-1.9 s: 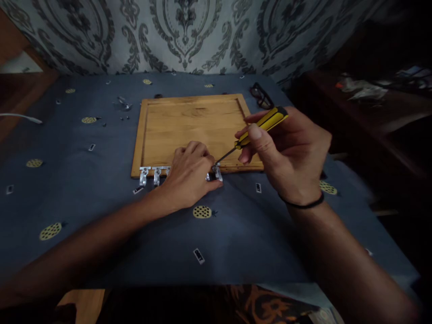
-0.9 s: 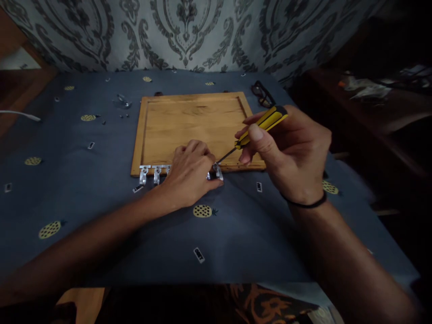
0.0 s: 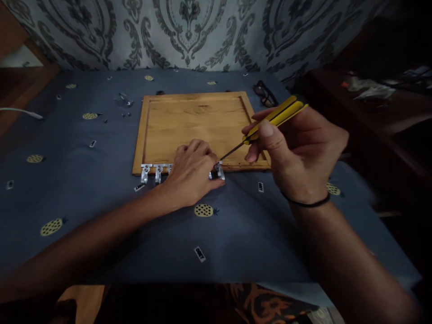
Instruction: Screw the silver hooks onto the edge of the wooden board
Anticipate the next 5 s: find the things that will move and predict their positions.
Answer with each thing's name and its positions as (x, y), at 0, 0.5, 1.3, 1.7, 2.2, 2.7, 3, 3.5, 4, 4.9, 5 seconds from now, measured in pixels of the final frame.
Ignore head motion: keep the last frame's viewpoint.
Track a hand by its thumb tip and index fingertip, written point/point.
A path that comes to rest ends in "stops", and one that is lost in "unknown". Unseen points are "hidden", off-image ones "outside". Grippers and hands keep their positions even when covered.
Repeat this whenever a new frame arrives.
yellow and black screwdriver: (262, 130) (257, 131) (256, 133) (256, 133) (267, 132) (260, 135) (255, 133) (253, 134) (271, 127) (256, 134) (257, 137)
right hand: (255, 122)/(252, 120) (248, 128)/(246, 125) (243, 132)/(242, 127) (241, 133)/(244, 131) (252, 128)/(259, 135) (241, 133)/(251, 138) (242, 136)/(242, 130) (240, 136)/(243, 132) (253, 127)/(272, 130) (233, 142)/(243, 136) (228, 147)/(247, 141)

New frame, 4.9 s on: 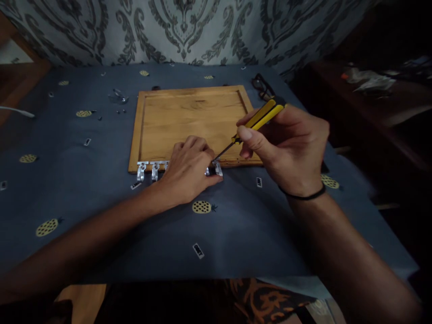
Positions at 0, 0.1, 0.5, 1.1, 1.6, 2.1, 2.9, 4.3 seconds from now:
right hand: (228, 136)/(239, 130) (223, 141)/(243, 134) (233, 132)/(244, 130) (234, 131)/(249, 124) (235, 130)/(240, 125) (234, 127)/(238, 129) (229, 135)/(235, 126) (231, 134)/(244, 133)

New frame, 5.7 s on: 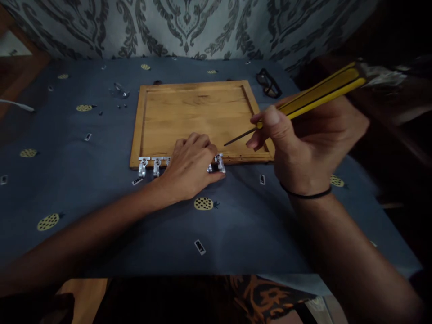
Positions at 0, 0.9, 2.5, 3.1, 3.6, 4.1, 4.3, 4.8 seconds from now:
yellow and black screwdriver: (287, 112) (254, 122) (256, 123) (259, 122) (255, 125) (253, 126) (306, 111) (257, 124)
right hand: (254, 111)/(260, 122) (235, 129)/(237, 129) (236, 124)/(247, 131) (234, 125)/(247, 132) (225, 136)/(240, 139) (225, 140)/(235, 138) (269, 110)/(272, 128) (232, 128)/(245, 134)

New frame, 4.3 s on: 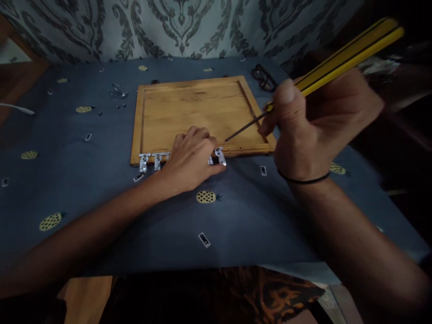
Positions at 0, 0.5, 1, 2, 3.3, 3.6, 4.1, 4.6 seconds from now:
yellow and black screwdriver: (304, 87) (256, 109) (252, 108) hidden (250, 110) (268, 101) (257, 108) (256, 106)
left hand: (220, 165)/(213, 153) (221, 165)/(214, 153) (221, 164)/(214, 154) (217, 152)/(209, 147) (225, 166)/(216, 152) stops
right hand: (267, 88)/(271, 111) (231, 115)/(245, 122) (226, 122)/(236, 126) unknown

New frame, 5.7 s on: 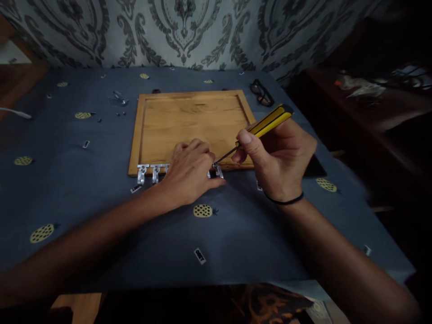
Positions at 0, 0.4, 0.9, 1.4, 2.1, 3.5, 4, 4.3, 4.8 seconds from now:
right hand: (230, 135)/(246, 141) (232, 138)/(239, 140) (226, 141)/(246, 148) (239, 131)/(253, 139) (226, 141)/(244, 143) (231, 138)/(248, 143) (233, 141)/(236, 143) (224, 143)/(243, 147) (235, 133)/(253, 141)

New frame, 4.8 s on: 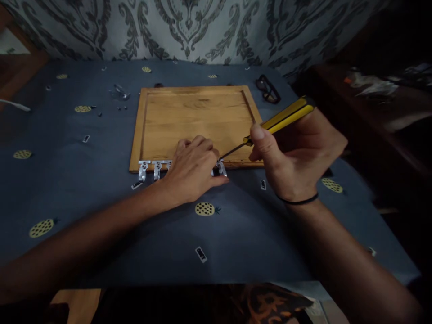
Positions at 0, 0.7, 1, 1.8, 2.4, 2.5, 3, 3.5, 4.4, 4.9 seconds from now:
yellow and black screwdriver: (267, 129) (263, 132) (261, 133) (261, 133) (266, 129) (264, 131) (260, 132) (257, 132) (265, 129) (257, 131)
right hand: (244, 129)/(262, 138) (242, 133)/(255, 142) (237, 135)/(252, 142) (236, 135)/(246, 138) (245, 126)/(250, 134) (244, 127)/(250, 135) (236, 139)/(245, 137) (229, 143)/(244, 139) (240, 135)/(250, 134) (234, 138)/(244, 131)

